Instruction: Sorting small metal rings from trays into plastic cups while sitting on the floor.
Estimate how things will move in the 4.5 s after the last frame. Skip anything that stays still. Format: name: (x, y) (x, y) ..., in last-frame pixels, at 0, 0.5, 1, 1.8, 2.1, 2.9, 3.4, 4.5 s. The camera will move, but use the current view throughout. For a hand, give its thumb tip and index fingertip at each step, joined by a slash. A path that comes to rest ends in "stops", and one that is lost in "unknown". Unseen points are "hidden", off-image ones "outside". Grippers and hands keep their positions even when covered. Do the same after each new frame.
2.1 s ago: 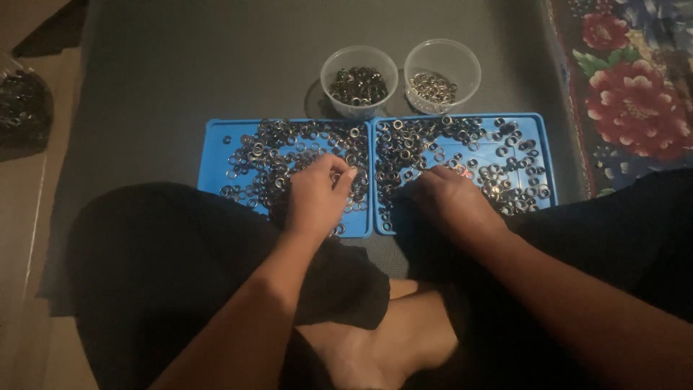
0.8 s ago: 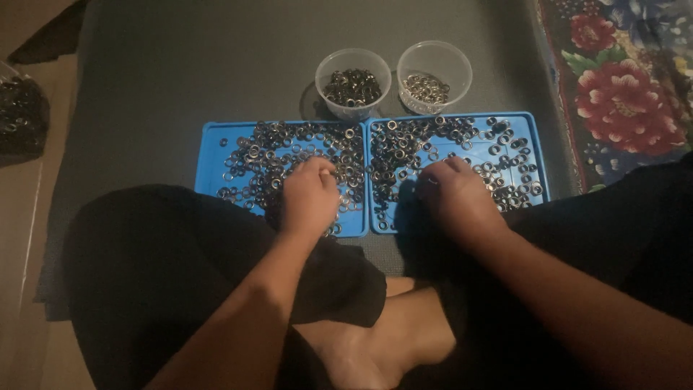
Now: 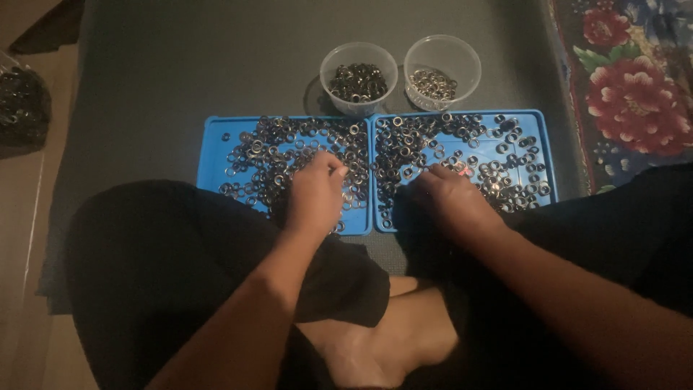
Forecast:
small bunch of dark metal rings: (331, 171) (324, 173) (343, 181) (339, 191) (345, 193) (361, 199) (350, 183) (347, 188)
left hand: (343, 171)/(340, 173) (340, 172)/(340, 174) (351, 189)/(344, 183) (347, 199)/(338, 190) (350, 196)/(339, 190) (367, 213)/(364, 200) (360, 186)/(360, 182) (350, 198)/(351, 192)
right hand: (423, 196)/(419, 189) (442, 177)/(439, 167) (427, 196)/(426, 184) (441, 198)/(434, 190) (438, 207)/(429, 195) (413, 204)/(410, 199) (411, 217)/(406, 206) (426, 212)/(421, 205)

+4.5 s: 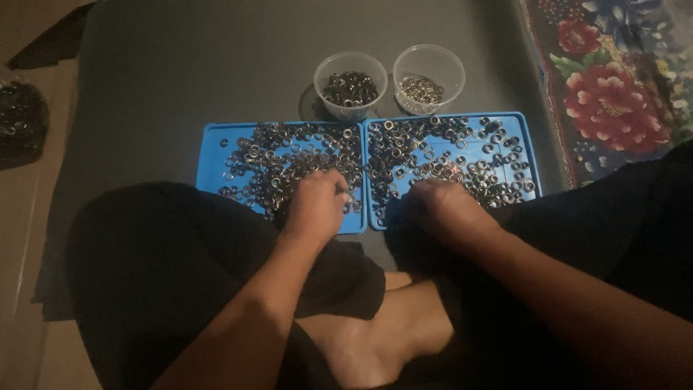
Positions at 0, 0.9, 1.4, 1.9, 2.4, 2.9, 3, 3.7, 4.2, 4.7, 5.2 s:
small bunch of dark metal rings: (339, 190) hidden hidden hidden (308, 168) hidden hidden hidden (336, 179) (333, 180) (361, 180)
small bunch of dark metal rings: hidden hidden hidden (450, 173) (439, 167) (433, 171) (433, 170) (435, 185) (396, 147) (415, 157) (435, 167)
left hand: (342, 200)/(343, 193) (339, 190)/(333, 185) (331, 198)/(325, 187) (327, 178)/(326, 181) (318, 159)/(314, 162) (330, 173)/(327, 176) (322, 170)/(321, 172) (344, 194)/(342, 191) (350, 182)/(345, 179) (347, 185)/(344, 180) (368, 181)/(368, 179)
right hand: (417, 211)/(412, 204) (414, 205)/(406, 200) (427, 205)/(420, 203) (449, 174)/(453, 165) (444, 169)/(445, 165) (435, 171)/(437, 169) (436, 171)/(438, 169) (432, 196)/(427, 182) (393, 159)/(395, 143) (427, 186)/(417, 180) (440, 169)/(440, 166)

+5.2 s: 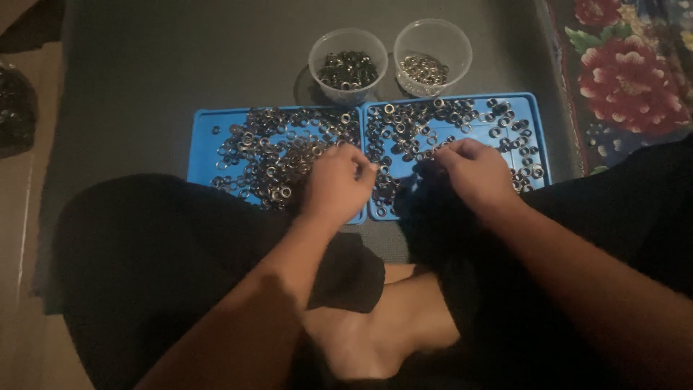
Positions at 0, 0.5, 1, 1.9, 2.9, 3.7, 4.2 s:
small bunch of dark metal rings: (358, 170) hidden hidden (281, 155) hidden (325, 169) (304, 161)
left hand: (366, 171)/(366, 169) (386, 171)/(374, 170) (387, 168)/(374, 165) (300, 152)/(296, 148) (321, 171)/(312, 172) (344, 178)/(330, 168) (319, 153)/(311, 161)
right hand: (441, 156)/(441, 154) (413, 169)/(412, 155) (419, 169)/(420, 164) (425, 152)/(428, 156) (400, 146)/(406, 139) (434, 158)/(442, 165) (425, 174)/(428, 168)

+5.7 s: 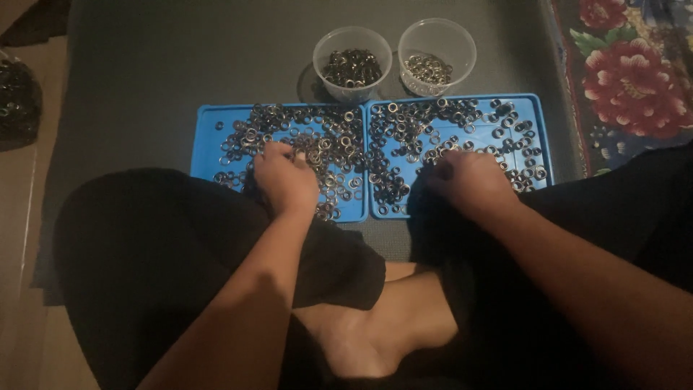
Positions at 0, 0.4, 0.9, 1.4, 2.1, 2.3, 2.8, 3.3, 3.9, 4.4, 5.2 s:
small bunch of dark metal rings: hidden hidden (336, 147) (335, 149) (335, 152) (329, 155) hidden hidden hidden hidden (341, 160)
left hand: (299, 157)/(289, 154) (309, 158)/(307, 162) (346, 152)/(337, 144) (313, 134)/(324, 143) (347, 159)/(338, 147) (343, 159)/(336, 156) (331, 150)/(330, 145) (342, 149)/(336, 152) (346, 155)/(330, 157) (344, 154)/(332, 159) (350, 167)/(349, 162)
right hand: (439, 184)/(439, 177) (432, 182)/(433, 172) (446, 157)/(445, 162) (451, 144)/(443, 159) (432, 179)/(438, 167) (439, 185)/(443, 172) (453, 157)/(458, 155) (452, 152)/(453, 156) (446, 180)/(453, 175) (443, 170)/(448, 165) (450, 171)/(434, 159)

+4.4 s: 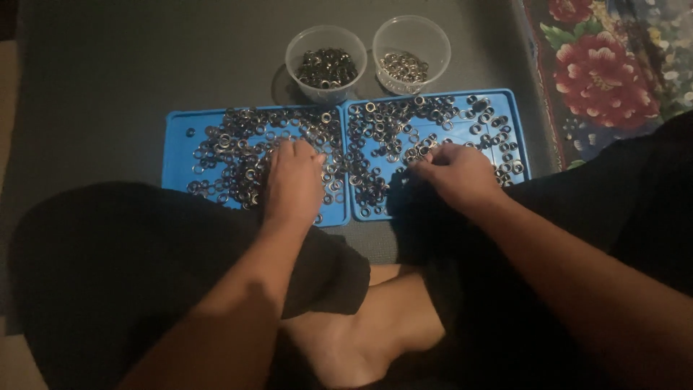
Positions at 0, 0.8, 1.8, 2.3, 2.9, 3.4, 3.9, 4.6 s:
small bunch of dark metal rings: hidden (319, 163) (325, 58) hidden hidden hidden hidden hidden
small bunch of dark metal rings: (431, 159) hidden hidden (351, 93) hidden hidden hidden hidden
pile of mixed metal rings: (262, 154) (262, 154) (262, 154) (262, 154) (262, 154) (262, 154) (261, 160) (281, 151)
left hand: (322, 156)/(310, 161) (328, 169)/(327, 164) (334, 64)/(327, 55) (312, 151)/(306, 142) (318, 167)/(315, 152) (352, 191)/(341, 164) (313, 172)/(311, 173) (322, 169)/(280, 142)
right hand: (420, 168)/(426, 164) (427, 170)/(411, 159) (417, 161)/(408, 154) (347, 90)/(350, 88) (347, 65)/(345, 46) (406, 194)/(391, 176) (420, 184)/(408, 174) (416, 176)/(419, 152)

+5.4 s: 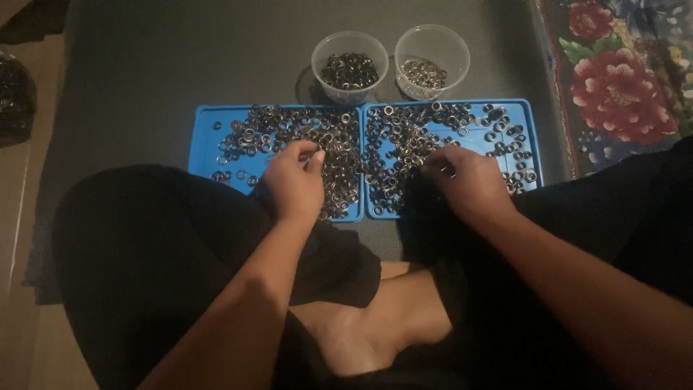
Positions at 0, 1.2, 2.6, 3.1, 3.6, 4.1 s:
left hand: (317, 156)/(312, 152) (337, 164)/(334, 168) (350, 177)/(349, 177) (352, 179)/(346, 177) (322, 153)/(324, 152) (344, 173)/(341, 170)
right hand: (434, 173)/(427, 164) (438, 177)/(437, 168) (444, 154)/(442, 156) (417, 181)/(423, 170) (428, 167)/(436, 159) (432, 161)/(436, 157)

